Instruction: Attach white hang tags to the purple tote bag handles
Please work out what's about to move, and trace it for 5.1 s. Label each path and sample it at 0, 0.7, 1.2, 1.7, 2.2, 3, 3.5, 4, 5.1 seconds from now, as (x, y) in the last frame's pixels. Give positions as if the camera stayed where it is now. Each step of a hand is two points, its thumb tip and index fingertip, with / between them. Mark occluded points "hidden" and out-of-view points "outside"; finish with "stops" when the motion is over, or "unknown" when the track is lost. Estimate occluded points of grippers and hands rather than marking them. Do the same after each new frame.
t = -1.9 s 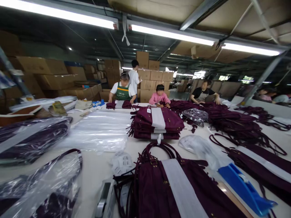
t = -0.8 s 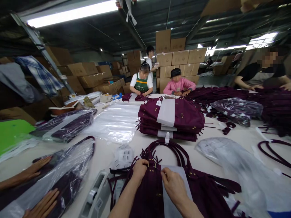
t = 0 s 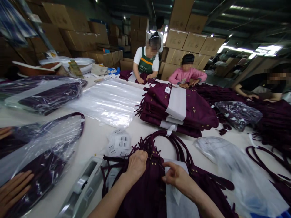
grey rectangular hang tag: (176, 194) (160, 192) (155, 183) (150, 187) (154, 183) (154, 187) (154, 185) (153, 185) hidden
left hand: (144, 156)/(146, 160) (156, 172)/(157, 165) (156, 164)/(156, 164) (151, 165)/(153, 168) (149, 166)/(153, 169) (149, 167)/(153, 171) (147, 168)/(151, 172) (148, 168)/(150, 174) (152, 169)/(158, 159)
right hand: (163, 178)/(161, 167) (158, 175)/(158, 179) (159, 166)/(154, 164) (158, 164)/(157, 163) (159, 165)/(158, 163) (153, 164)/(153, 168) (153, 164)/(153, 170) (150, 163)/(151, 171) (198, 205)/(194, 191)

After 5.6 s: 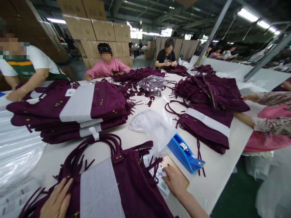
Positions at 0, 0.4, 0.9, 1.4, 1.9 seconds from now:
white hang tag with ribbon loop: (163, 182) (161, 176) (174, 187) (145, 194) (136, 197)
left hand: (69, 197)/(72, 180) (69, 196)/(72, 178) (87, 191)/(91, 176) (119, 206)/(130, 178) (114, 208)/(123, 202)
right hand: (167, 179)/(163, 174) (165, 186)/(161, 177) (172, 187)/(160, 175) (148, 199)/(135, 185) (139, 200)/(127, 190)

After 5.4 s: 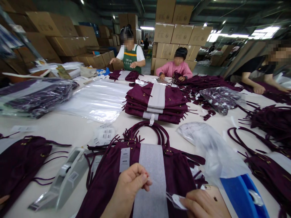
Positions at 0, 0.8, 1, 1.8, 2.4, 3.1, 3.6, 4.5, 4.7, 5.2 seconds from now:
white hang tag with ribbon loop: (181, 202) (158, 197) (153, 196) (147, 170) hidden hidden (147, 161) (143, 167) (143, 166) (136, 154)
left hand: (148, 174)/(146, 180) (145, 181)/(140, 187) (145, 184)/(141, 187) (132, 147)/(130, 143) (129, 150)/(131, 145) (130, 146)/(131, 145) (127, 144)/(132, 143) (126, 140)/(128, 140) (126, 139)/(127, 139) (122, 139)/(122, 139)

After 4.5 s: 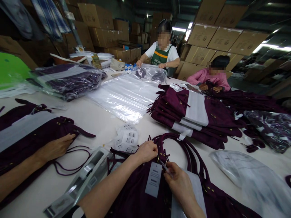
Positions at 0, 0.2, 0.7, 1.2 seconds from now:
white hang tag with ribbon loop: (178, 205) (179, 203) (174, 184) (161, 179)
left hand: (154, 154)/(158, 156) (155, 154)/(156, 154) (156, 155)/(155, 155) (152, 186)/(151, 179)
right hand: (168, 173)/(165, 165) (169, 176)/(166, 166) (166, 175)/(167, 167) (163, 177)/(161, 179)

